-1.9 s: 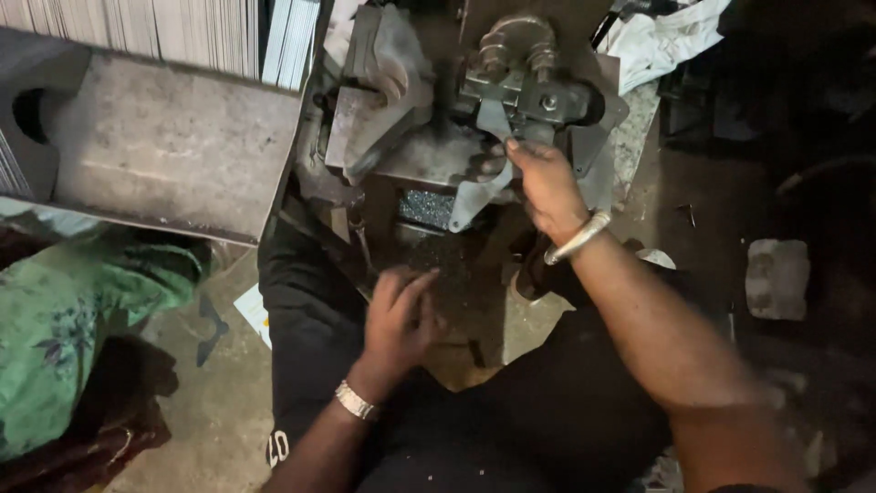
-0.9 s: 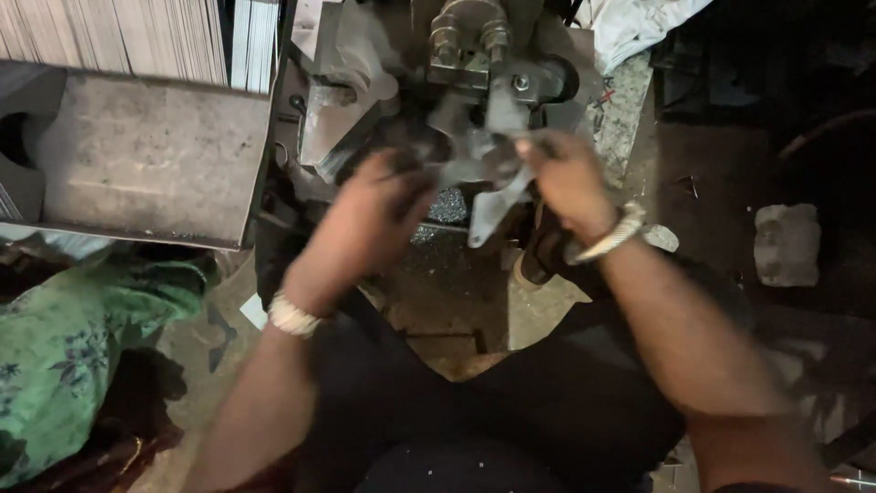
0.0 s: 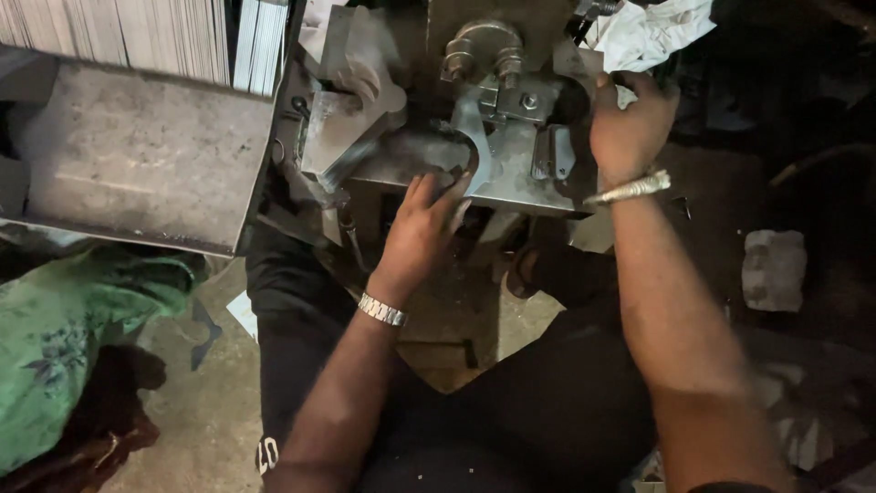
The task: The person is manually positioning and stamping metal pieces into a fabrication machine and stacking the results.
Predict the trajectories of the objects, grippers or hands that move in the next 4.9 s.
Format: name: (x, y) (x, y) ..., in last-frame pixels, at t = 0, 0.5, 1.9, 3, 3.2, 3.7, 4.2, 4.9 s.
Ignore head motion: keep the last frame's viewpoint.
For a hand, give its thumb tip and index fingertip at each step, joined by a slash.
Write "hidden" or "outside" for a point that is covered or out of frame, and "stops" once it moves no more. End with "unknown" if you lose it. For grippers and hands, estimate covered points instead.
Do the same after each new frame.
curved flat metal plate: (591, 112) (578, 125) (578, 125) hidden hidden hidden hidden hidden
curved flat metal plate: (478, 148) (469, 151) (471, 174) (577, 111) (577, 111) (577, 111) (577, 111) hidden
curved flat metal plate: (381, 99) (381, 99) (444, 158) (471, 153) (467, 144) (472, 170) (468, 156) (586, 132)
curved flat metal plate: hidden hidden hidden (364, 105) (364, 105) (364, 105) (358, 91) (475, 149)
left hand: (462, 212)/(464, 177) (449, 217)/(458, 179) (416, 211)/(422, 183) (440, 214)/(462, 174) (449, 206)/(455, 177) (352, 126)/(345, 99) (342, 132)/(348, 95) (446, 211)/(469, 169)
right hand: (602, 77)/(618, 74) (481, 203)/(459, 160) (484, 157)/(482, 158) (564, 114)/(573, 87) (477, 200)/(465, 152) (477, 150)/(473, 170) (474, 126)/(466, 139) (609, 129)/(610, 127)

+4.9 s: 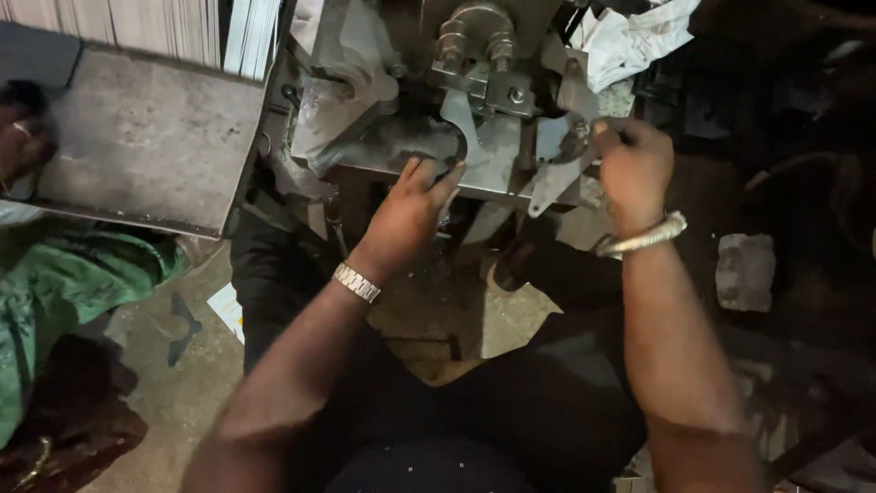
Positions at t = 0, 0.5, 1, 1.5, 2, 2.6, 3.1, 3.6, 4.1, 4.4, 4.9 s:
curved flat metal plate: (576, 130) (584, 111) (568, 108) (568, 108) (568, 108) hidden hidden hidden hidden hidden hidden
curved flat metal plate: (468, 140) (474, 141) (439, 149) (453, 152) (456, 146) (577, 128) (575, 91) (566, 104) stops
curved flat metal plate: (370, 85) (370, 85) (370, 85) (370, 85) (372, 79) (465, 141) (464, 139) (446, 135) (461, 149) (463, 146) (474, 179)
curved flat metal plate: hidden hidden hidden hidden hidden (361, 85) (361, 85) (361, 85) (361, 85) (363, 67) (443, 147)
left hand: (439, 204)/(462, 163) (441, 205)/(467, 167) (431, 212)/(436, 181) (344, 139)/(345, 101) (357, 136)/(364, 104) (429, 204)/(453, 163) (432, 203)/(449, 160) (436, 209)/(437, 163) (350, 129)/(348, 92) (347, 133)/(350, 83) (421, 209)/(435, 182)
right hand: (598, 126)/(599, 125) (583, 92)/(599, 84) (460, 203)/(445, 166) (470, 133)/(476, 155) (467, 125)/(458, 134) (599, 124)/(601, 125) (575, 82)/(585, 74) (461, 194)/(447, 164) (465, 131)/(459, 142) (466, 127)/(459, 141) (487, 153)/(485, 154)

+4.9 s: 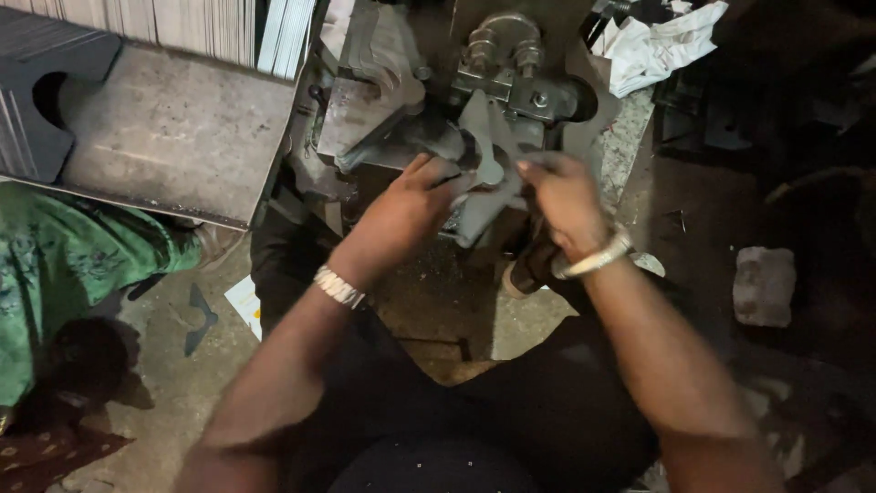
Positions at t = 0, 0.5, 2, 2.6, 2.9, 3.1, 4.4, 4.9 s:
curved flat metal plate: (504, 181) (618, 123) (611, 110) (611, 110) hidden hidden hidden hidden
curved flat metal plate: (482, 148) (495, 146) (487, 144) (503, 171) (608, 132) (623, 102) (621, 110) (621, 110)
curved flat metal plate: (397, 85) (397, 85) (397, 85) (493, 138) (495, 139) (500, 133) (486, 145) (492, 150)
left hand: (454, 208)/(470, 183) (469, 198)/(487, 161) (378, 131)/(378, 90) (458, 210)/(466, 177) (475, 194)/(488, 160) (476, 193)/(490, 157) (390, 118)/(382, 88) (393, 117)/(395, 82)
right hand: (520, 156)/(518, 156) (642, 113)/(639, 110) (497, 129)/(485, 134) (520, 149)/(512, 147) (633, 131)/(637, 133) (638, 90)/(642, 91) (495, 140)/(489, 152) (502, 129)/(492, 137)

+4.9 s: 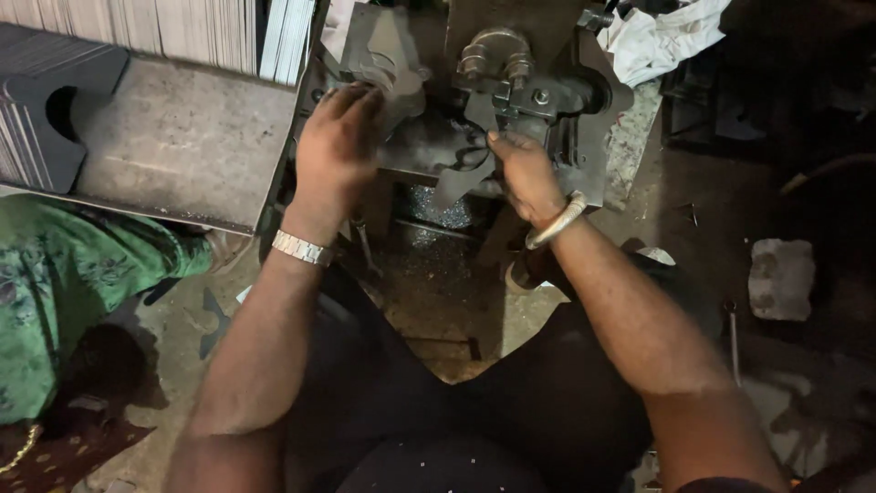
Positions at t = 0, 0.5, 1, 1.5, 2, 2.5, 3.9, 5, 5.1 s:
curved flat metal plate: (482, 153) (543, 168) (611, 101) (605, 103) (605, 103) (605, 103) hidden hidden hidden
curved flat metal plate: (401, 79) (489, 148) (488, 139) (476, 141) (483, 170) (470, 147) (590, 89) stops
curved flat metal plate: hidden (392, 91) (392, 91) (392, 91) (392, 91) (388, 74) (482, 139) stops
left hand: (377, 129)/(377, 93) (457, 202)/(474, 170) (466, 202)/(481, 165) (461, 198)/(471, 163) (381, 116)/(370, 81) (368, 116)/(370, 96) (463, 193)/(469, 156) (378, 126)/(371, 91) (379, 122)/(376, 94)
right hand: (492, 131)/(482, 139) (568, 165)/(569, 158) (616, 86)/(621, 78) (508, 186)/(492, 139) (492, 158)/(491, 166) (486, 126)/(481, 135) (602, 87)/(614, 78) (492, 119)/(494, 137) (492, 120)/(483, 129)

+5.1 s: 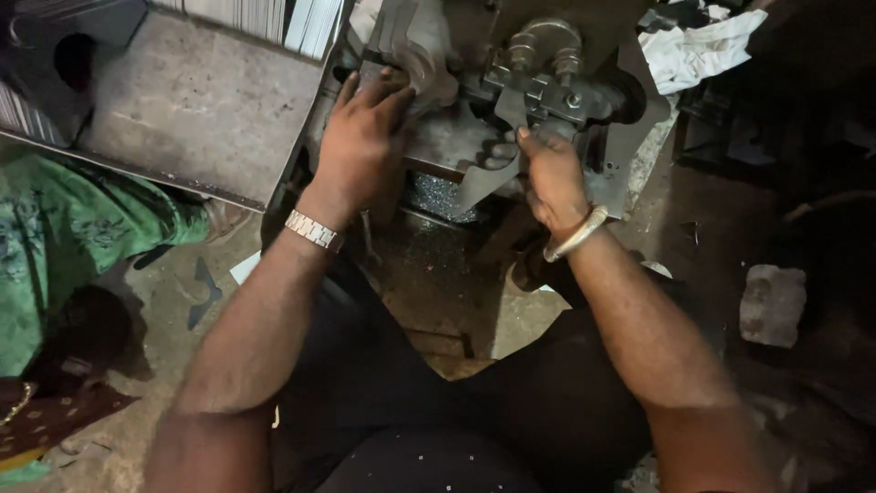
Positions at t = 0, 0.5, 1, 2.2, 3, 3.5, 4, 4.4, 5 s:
curved flat metal plate: (511, 153) (517, 184) (640, 113) (643, 112) (643, 112) hidden hidden hidden hidden
curved flat metal plate: (435, 75) (503, 147) (512, 142) (506, 170) (506, 152) (634, 126) (639, 109) stops
curved flat metal plate: hidden (427, 82) (427, 82) (427, 82) (473, 127) (509, 141) (516, 143) (501, 136) (504, 153)
left hand: (411, 120)/(411, 90) (471, 207)/(484, 178) (478, 203)/(500, 164) (401, 122)/(395, 84) (435, 165)/(449, 134) (487, 195)/(498, 160) (488, 199)/(503, 164) (491, 203)/(495, 168) (392, 140)/(402, 93)
right hand: (523, 129)/(512, 138) (533, 158)/(533, 155) (662, 96)/(670, 92) (529, 150)/(514, 161) (521, 137)/(512, 142) (666, 115)/(674, 111) (635, 104)/(643, 86) (504, 195)/(492, 159) (519, 132)/(511, 144)

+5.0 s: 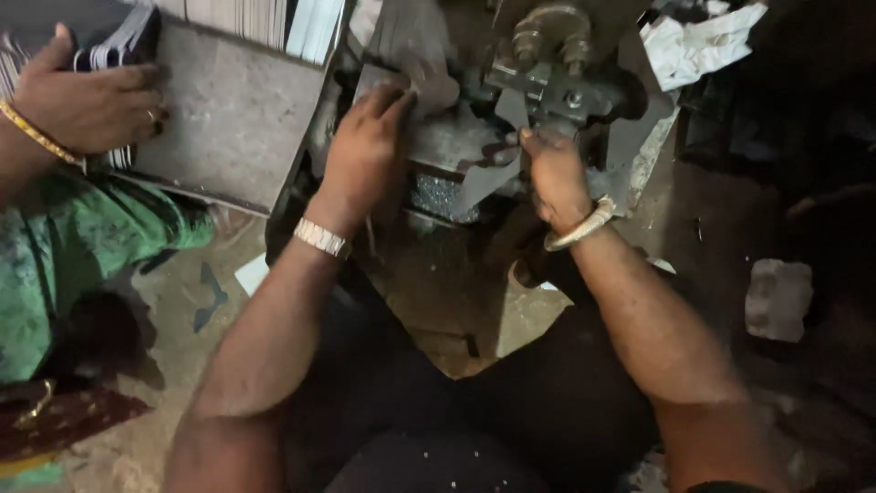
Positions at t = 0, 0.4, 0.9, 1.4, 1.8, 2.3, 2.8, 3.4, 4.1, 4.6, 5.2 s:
curved flat metal plate: (511, 153) (512, 158) (595, 164) (645, 103) (651, 110) (651, 110) (651, 110) (651, 110) (651, 110) hidden hidden
curved flat metal plate: (434, 79) (440, 80) (519, 143) (520, 139) (517, 146) (509, 178) (468, 192) (512, 152) (513, 154) (638, 125) (648, 107)
curved flat metal plate: hidden hidden (436, 79) (436, 79) (436, 79) (436, 79) (436, 79) (436, 79) (492, 145) (510, 139) (517, 143)
left hand: (399, 141)/(410, 93) (416, 117)/(420, 85) (488, 198)/(506, 163) (490, 200)/(506, 159) (488, 200)/(503, 161) (444, 138)/(441, 95) (410, 131)/(414, 92) (409, 127)/(416, 96) (456, 200)/(468, 169) (486, 196)/(499, 162) (483, 200)/(502, 158)
right hand: (526, 133)/(518, 145) (524, 136)/(513, 139) (613, 163)/(619, 162) (665, 93)/(669, 85) (544, 180)/(537, 143) (523, 181)/(523, 192) (476, 167)/(467, 173) (527, 130)/(516, 139) (524, 132)/(512, 135) (665, 116)/(674, 112) (588, 140)/(585, 122)

